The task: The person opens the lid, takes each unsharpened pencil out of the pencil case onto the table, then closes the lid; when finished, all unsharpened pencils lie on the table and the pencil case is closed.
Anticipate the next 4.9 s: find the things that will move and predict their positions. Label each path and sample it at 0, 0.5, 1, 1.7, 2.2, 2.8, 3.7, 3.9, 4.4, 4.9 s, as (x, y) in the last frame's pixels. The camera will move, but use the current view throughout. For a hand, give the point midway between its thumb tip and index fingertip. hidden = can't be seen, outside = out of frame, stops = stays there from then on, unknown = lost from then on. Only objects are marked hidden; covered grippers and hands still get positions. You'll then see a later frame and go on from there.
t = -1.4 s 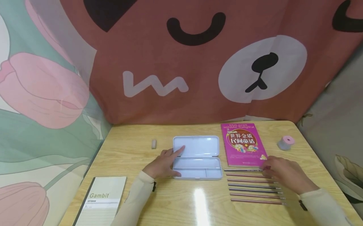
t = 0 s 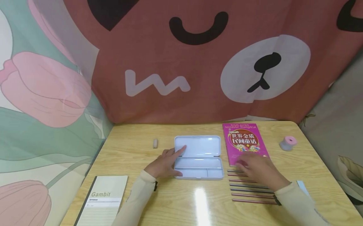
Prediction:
yellow pencil: hidden (197, 168) (198, 167) (213, 163) (253, 182) (260, 210) (261, 207) stops
right hand: (237, 165) (217, 171) (216, 170) (230, 166) (267, 191) (284, 214) (284, 213) (283, 213) (273, 205) (254, 179)

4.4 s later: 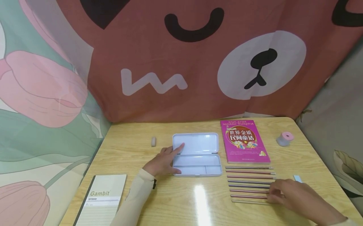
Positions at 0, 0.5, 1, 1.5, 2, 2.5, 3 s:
light blue pencil case: (196, 154) (196, 154) (196, 154) (197, 155) (197, 159) (197, 164) (197, 164)
left hand: (183, 158) (183, 154) (182, 148) (181, 150) (184, 152) (192, 152) (195, 156)
right hand: (270, 200) (251, 175) (226, 151) (213, 154) (214, 153) (206, 161) (203, 168)

